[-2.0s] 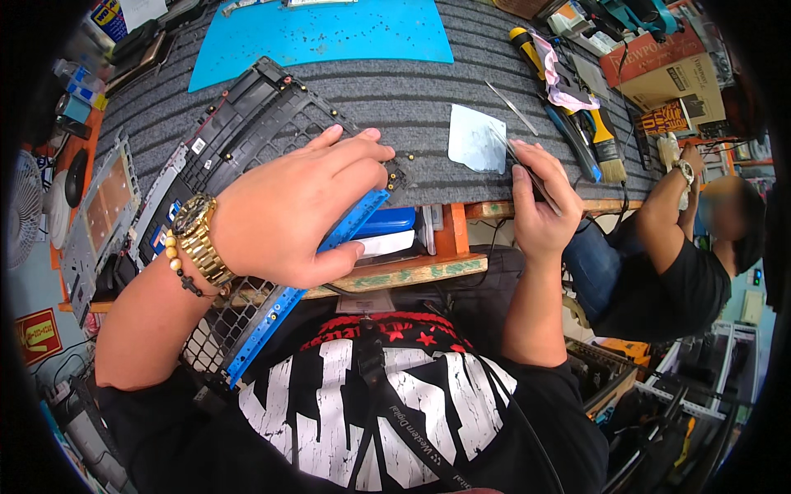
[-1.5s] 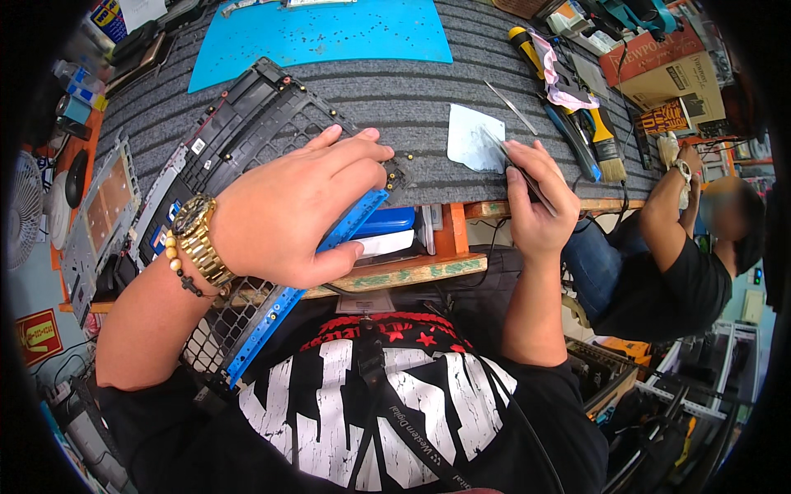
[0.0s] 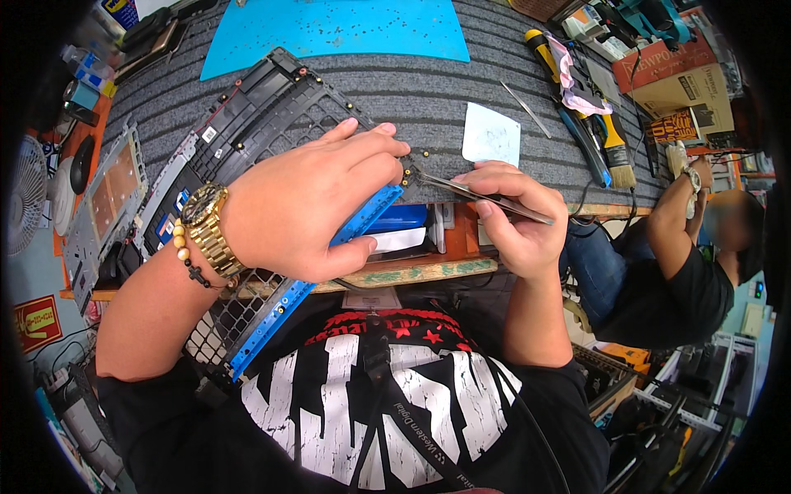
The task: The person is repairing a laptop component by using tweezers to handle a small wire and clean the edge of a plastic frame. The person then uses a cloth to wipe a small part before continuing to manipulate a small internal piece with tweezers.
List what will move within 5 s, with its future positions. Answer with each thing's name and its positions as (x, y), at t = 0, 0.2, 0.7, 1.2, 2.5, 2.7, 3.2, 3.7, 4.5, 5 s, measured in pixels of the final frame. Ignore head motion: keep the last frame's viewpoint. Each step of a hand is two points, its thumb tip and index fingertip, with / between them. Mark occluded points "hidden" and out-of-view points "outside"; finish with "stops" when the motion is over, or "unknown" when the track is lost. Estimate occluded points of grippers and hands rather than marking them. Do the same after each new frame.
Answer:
metal tweezers: (488, 199) (489, 197) (503, 194) (543, 164) (489, 195) (489, 195) (489, 196) (489, 196) (623, 148) (596, 114)
black plastic laptop keyboard frame: hidden (266, 204) (264, 205) (266, 203) (265, 204) (265, 204) hidden hidden (240, 203) (240, 203)
pale pink cloth: (571, 84) (571, 84) (571, 84) (571, 84) (571, 84) (571, 84) (571, 84) (571, 84) (571, 84) (558, 71)
right hand: (481, 205)/(475, 187) (484, 205)/(477, 187) (496, 199)/(493, 177) (536, 165)/(539, 149) (484, 203)/(477, 183) (483, 204)/(476, 183) (481, 202)/(475, 183) (483, 203)/(476, 184) (623, 144)/(624, 130) (590, 105)/(589, 96)

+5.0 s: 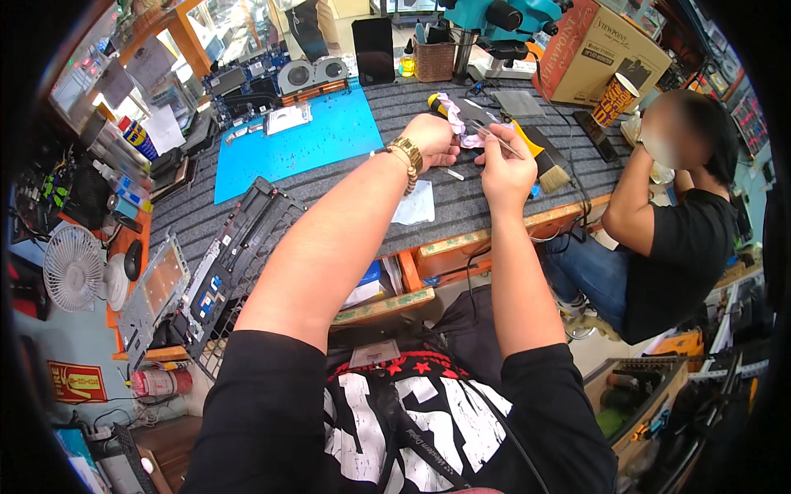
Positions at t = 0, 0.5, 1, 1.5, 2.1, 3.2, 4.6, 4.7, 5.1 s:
metal tweezers: (499, 141) (519, 149) (506, 151) (513, 151) (538, 156) (408, 219) (404, 230) stops
black plastic laptop keyboard frame: (252, 266) (252, 266) (252, 266) (252, 266) (252, 266) (265, 281) (270, 283) stops
pale pink cloth: (456, 122) (480, 117) (473, 104) (475, 108) (482, 109) stops
tiny brass screw insert: (356, 228) (356, 228) (356, 228) (356, 228) (356, 228) (356, 228) (356, 238) stops
left hand: (458, 127)/(464, 133) (487, 122)/(489, 131) (479, 117)/(479, 132) (483, 116)/(486, 134) (460, 103)/(445, 121) (332, 287)/(326, 225) (329, 285)/(332, 233) (330, 287)/(335, 238) (330, 287)/(337, 238)
right hand: (490, 136)/(489, 129) (511, 139)/(509, 129) (494, 137)/(492, 133) (503, 137)/(501, 131) (538, 146)/(528, 130) (391, 226)/(389, 219) (389, 238)/(382, 230) stops

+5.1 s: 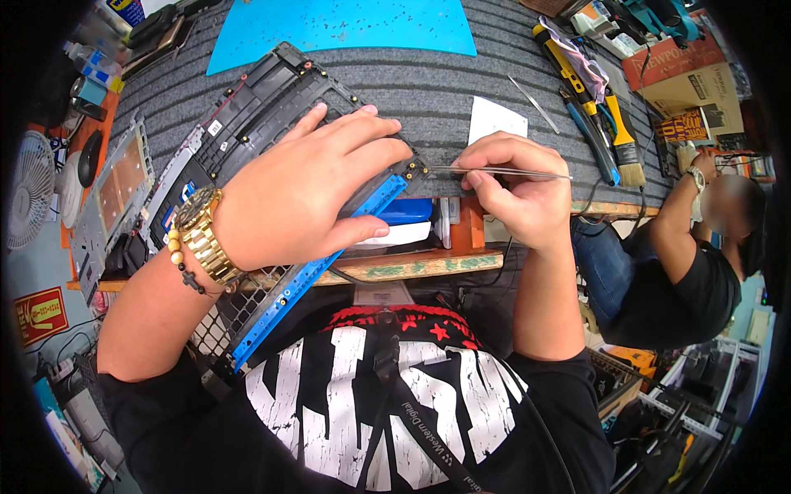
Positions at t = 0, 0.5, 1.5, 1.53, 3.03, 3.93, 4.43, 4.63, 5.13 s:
black plastic laptop keyboard frame: (273, 198) (274, 198) (274, 198) (274, 198) (273, 195) (273, 195) (270, 192) (271, 190) (274, 180)
left hand: (372, 224)/(402, 155) (373, 224)/(403, 154) (370, 225)/(406, 172) (369, 225)/(406, 172) (366, 222)/(402, 171) (366, 225)/(416, 178) (364, 224)/(414, 177) (363, 226)/(414, 179) (371, 241)/(415, 190)

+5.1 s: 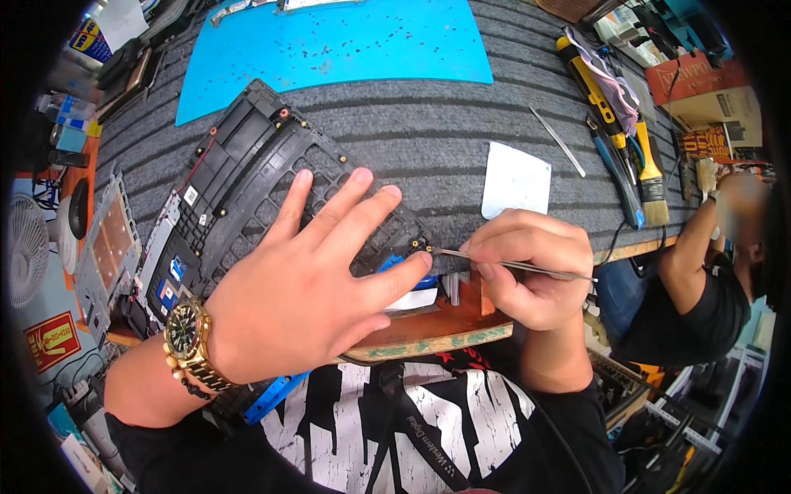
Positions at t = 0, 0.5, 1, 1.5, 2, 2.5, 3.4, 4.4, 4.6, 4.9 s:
metal tweezers: (517, 264) (519, 265) (529, 271) (486, 262) (486, 259) (483, 258) stops
black plastic laptop keyboard frame: (262, 249) (263, 246) (260, 263) (258, 266) (258, 264) (258, 263) (257, 265) (256, 268) stops
left hand: (372, 321)/(418, 267) (371, 324)/(419, 268) (374, 315)/(415, 266) (381, 305)/(416, 262) (381, 306)/(414, 262) (378, 307)/(415, 259) (379, 307)/(417, 258) (372, 304)/(415, 261) stops
right hand: (485, 264)/(483, 256) (492, 264)/(486, 256) (542, 238)/(518, 278) (468, 252)/(489, 285) (463, 251)/(490, 282) (459, 251)/(490, 288) (453, 243)/(487, 285) (453, 243)/(487, 285) (451, 244)/(486, 283) (448, 246)/(484, 282)

